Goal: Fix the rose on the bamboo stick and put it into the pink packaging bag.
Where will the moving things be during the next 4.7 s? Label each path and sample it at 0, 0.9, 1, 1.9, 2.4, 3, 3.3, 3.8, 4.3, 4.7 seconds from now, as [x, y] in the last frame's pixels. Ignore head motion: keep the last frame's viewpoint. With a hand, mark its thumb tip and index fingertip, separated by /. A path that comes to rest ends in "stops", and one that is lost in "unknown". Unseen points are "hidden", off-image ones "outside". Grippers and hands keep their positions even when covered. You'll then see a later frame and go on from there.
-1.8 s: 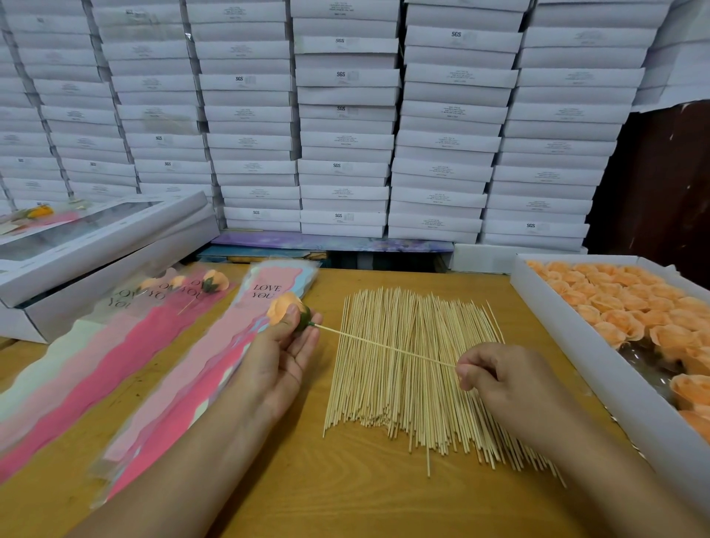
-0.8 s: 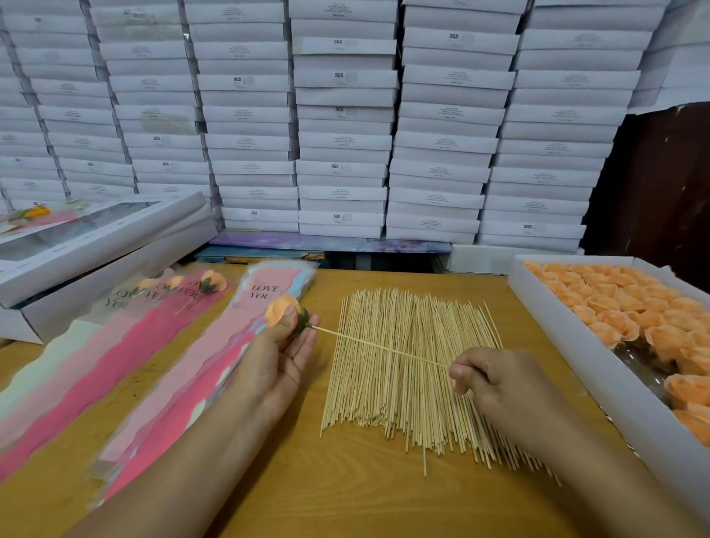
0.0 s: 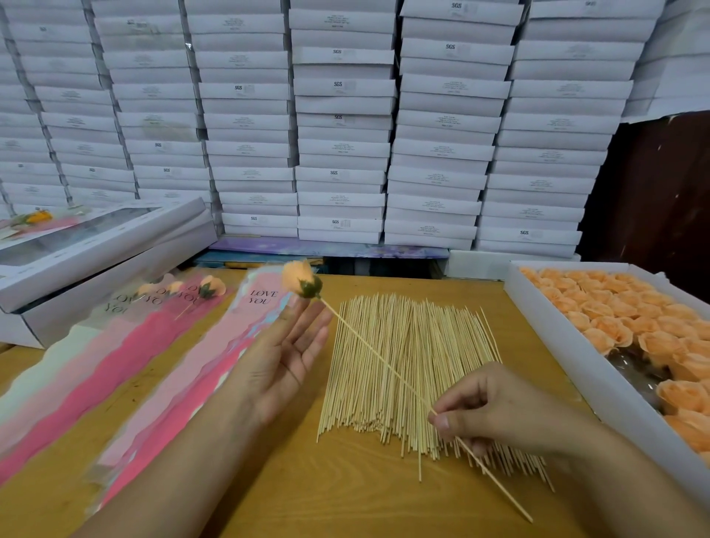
peach rose head: [301, 278] [385, 190] [385, 189] [379, 200] [402, 193] [466, 183] [404, 182] [425, 177] [419, 188] [428, 184]
bamboo stick: [419, 397] [445, 338] [446, 339] [443, 341] [448, 342] [474, 329] [440, 338] [446, 335] [440, 340] [445, 334]
light pink LOVE YOU packaging bag: [201, 355] [202, 356] [200, 357] [183, 355] [358, 416] [446, 460] [437, 488] [410, 502] [403, 507] [395, 509]
left hand: [302, 301]/[316, 298] [236, 328]/[212, 345] [230, 332]/[204, 349] [203, 319]/[206, 329] [370, 364]/[371, 360] [442, 503]/[409, 480] [409, 356]/[408, 361] [396, 360]/[404, 365] [401, 362]/[411, 378] [411, 378]/[404, 374]
right hand: [427, 423]/[427, 430] [451, 378]/[439, 375] [452, 377]/[440, 374] [448, 374]/[440, 376] [449, 370]/[434, 363] [466, 349]/[454, 353] [438, 373]/[424, 376] [443, 365]/[428, 365] [435, 370]/[421, 366] [440, 364]/[428, 367]

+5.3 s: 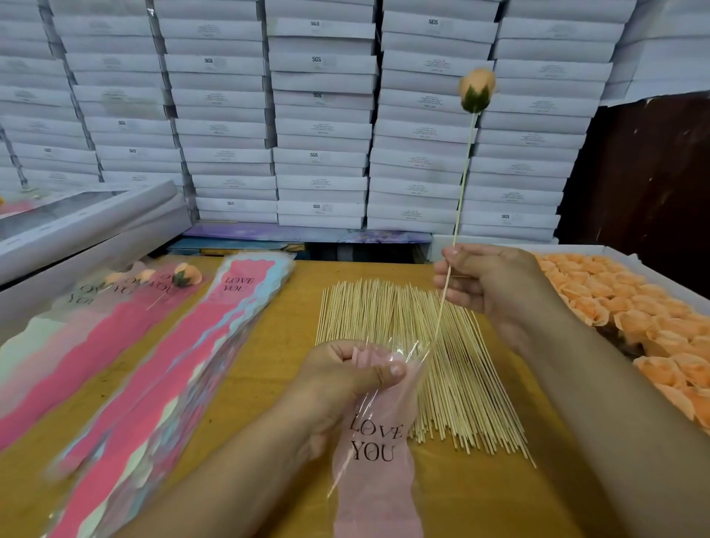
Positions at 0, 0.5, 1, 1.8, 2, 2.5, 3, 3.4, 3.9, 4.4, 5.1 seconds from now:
peach rose head: [477, 90] [485, 86] [443, 123] [474, 80] [479, 82] [481, 76] [488, 56] [493, 67] [481, 57] [472, 61] [454, 103]
bamboo stick: [455, 238] [457, 233] [431, 266] [453, 235] [455, 236] [456, 232] [448, 214] [452, 223] [439, 217] [439, 219] [442, 249]
light pink LOVE YOU packaging bag: [375, 499] [375, 501] [374, 502] [373, 503] [374, 505] [372, 504] [394, 512] [398, 513] [394, 510] [391, 510] [389, 507]
left hand: [408, 376]/[391, 369] [410, 378]/[386, 373] [406, 373]/[393, 363] [410, 372]/[386, 372] [409, 375]/[387, 368] [409, 378]/[391, 373] [416, 374]/[411, 383] [400, 367]/[419, 365] [416, 390]/[407, 364] [412, 386]/[403, 365] [405, 378]/[396, 358]
right hand: [441, 251]/[440, 251] [444, 251]/[440, 251] [421, 285]/[416, 284] [442, 254]/[438, 253] [443, 253]/[439, 252] [443, 250]/[441, 248] [432, 236]/[429, 236] [436, 240]/[432, 240] [423, 236]/[421, 237] [426, 238]/[424, 238] [430, 263]/[428, 263]

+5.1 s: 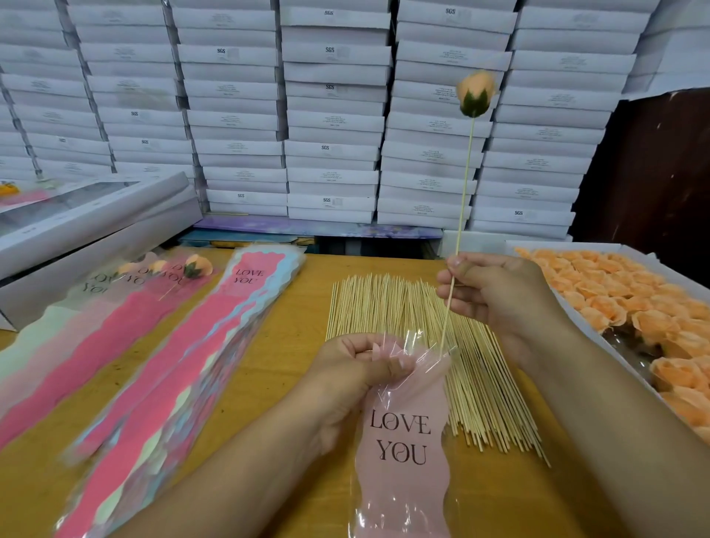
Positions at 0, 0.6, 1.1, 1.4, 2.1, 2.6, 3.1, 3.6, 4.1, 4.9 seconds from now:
peach rose head: [476, 93] [446, 135] [418, 147] [437, 122] [412, 175] [451, 187] [431, 229] [423, 245] [411, 266] [415, 298]
bamboo stick: [458, 244] [427, 278] [415, 283] [424, 278] [408, 334] [423, 356] [407, 391] [411, 406] [406, 426] [398, 451]
light pink LOVE YOU packaging bag: [402, 501] [406, 501] [404, 499] [405, 499] [390, 500] [388, 508] [385, 505] [397, 505] [388, 504] [390, 501]
left hand: [419, 373]/[409, 354] [420, 368]/[412, 351] [423, 370]/[410, 347] [423, 369]/[412, 341] [419, 359]/[401, 325] [427, 376]/[420, 338] [418, 364]/[406, 335] [421, 363]/[407, 337] [413, 354]/[397, 334] [413, 359]/[405, 338]
right hand: [445, 258]/[443, 258] [416, 289]/[414, 287] [408, 274]/[403, 276] [419, 235]/[415, 239] [396, 283]/[394, 289] [435, 239]/[431, 242] [415, 285]/[411, 289] [414, 269]/[411, 282] [401, 293]/[402, 301] [409, 275]/[398, 271]

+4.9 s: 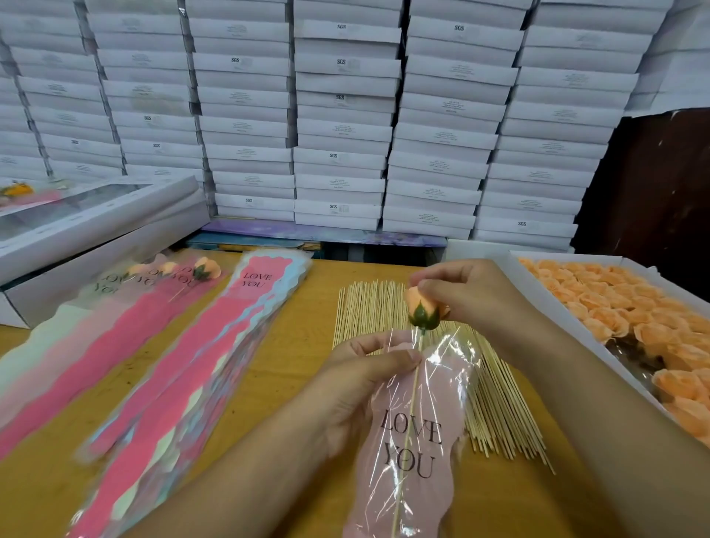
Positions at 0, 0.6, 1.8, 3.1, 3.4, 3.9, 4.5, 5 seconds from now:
peach rose head: [424, 305] [410, 323] [396, 346] [376, 357] [384, 358] [386, 352] [467, 294] [427, 265]
bamboo stick: [406, 455] [392, 468] [384, 471] [391, 475] [401, 476] [405, 469] [453, 407] [436, 374]
light pink LOVE YOU packaging bag: [399, 504] [386, 498] [375, 487] [390, 481] [399, 482] [404, 477] [447, 423] [433, 396]
left hand: [422, 364]/[414, 344] [413, 348]/[414, 344] [395, 328]/[380, 328] [365, 316]/[372, 313] [369, 318]/[370, 311] [367, 306]/[369, 306] [454, 432]/[462, 422] [443, 396]/[442, 385]
right hand: [418, 283]/[408, 279] [398, 302]/[398, 296] [414, 274]/[393, 287] [383, 402]/[374, 399] [402, 355]/[374, 382] [377, 420]/[370, 402] [450, 328]/[442, 326] [427, 360]/[420, 347]

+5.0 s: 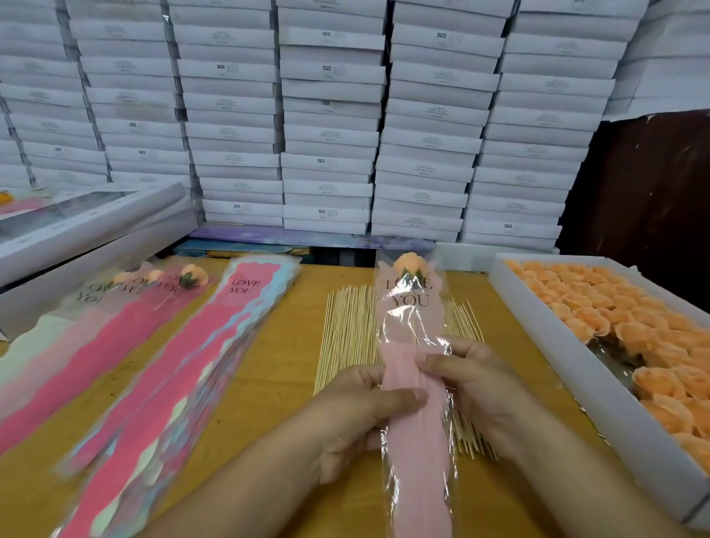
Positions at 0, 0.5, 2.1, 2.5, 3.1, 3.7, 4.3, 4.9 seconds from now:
peach rose head: [410, 270] [461, 253] hidden [135, 263] stops
bamboo stick: [419, 377] [445, 359] hidden hidden [77, 329] stops
light pink LOVE YOU packaging bag: [416, 399] [434, 386] hidden [60, 338] stops
peach rose head: [579, 331] [579, 331] [579, 331] [579, 331] [579, 331] [580, 329] [580, 327] [576, 315]
left hand: [427, 399]/[427, 388] [438, 439]/[436, 418] unknown
right hand: [412, 363]/[406, 351] [443, 338]/[438, 323] [451, 349]/[433, 344] [452, 351]/[433, 345] [453, 351]/[434, 346] [553, 288]/[531, 269] [560, 351]/[567, 314] [569, 324]/[568, 301]

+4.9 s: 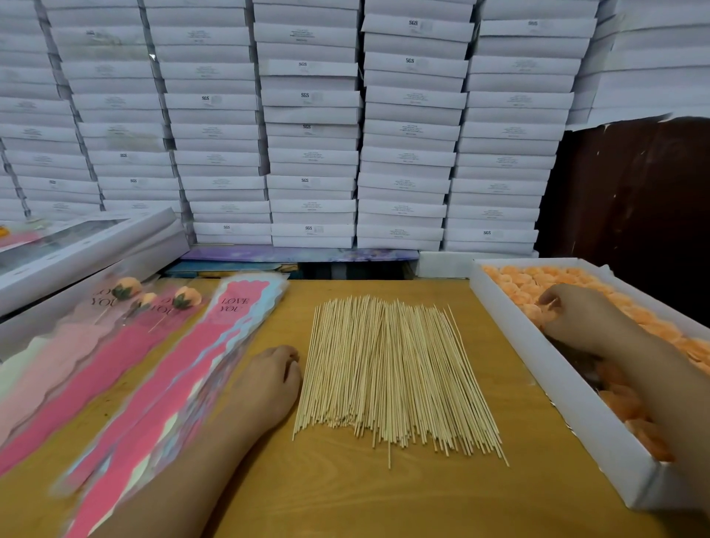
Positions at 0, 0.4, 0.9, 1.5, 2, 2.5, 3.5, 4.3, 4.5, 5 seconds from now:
peach rose head: [544, 315] [445, 319] [367, 370] [336, 343] [332, 339] [330, 337] [280, 327] [273, 326] stops
bamboo stick: hidden hidden hidden hidden hidden hidden [408, 360] [401, 371] stops
left hand: [295, 355]/[296, 344] [339, 357]/[335, 327] [365, 395]/[379, 375] [350, 353]/[350, 338] [344, 348]/[347, 336] [343, 344]/[346, 336] [290, 330]/[303, 327] [284, 325]/[294, 323] stops
right hand: [540, 324]/[539, 302] [430, 324]/[430, 272] [342, 371]/[355, 313] [420, 372]/[443, 389] [419, 379]/[449, 393] [426, 387]/[452, 390] [451, 385]/[444, 381] [456, 393]/[446, 390] stops

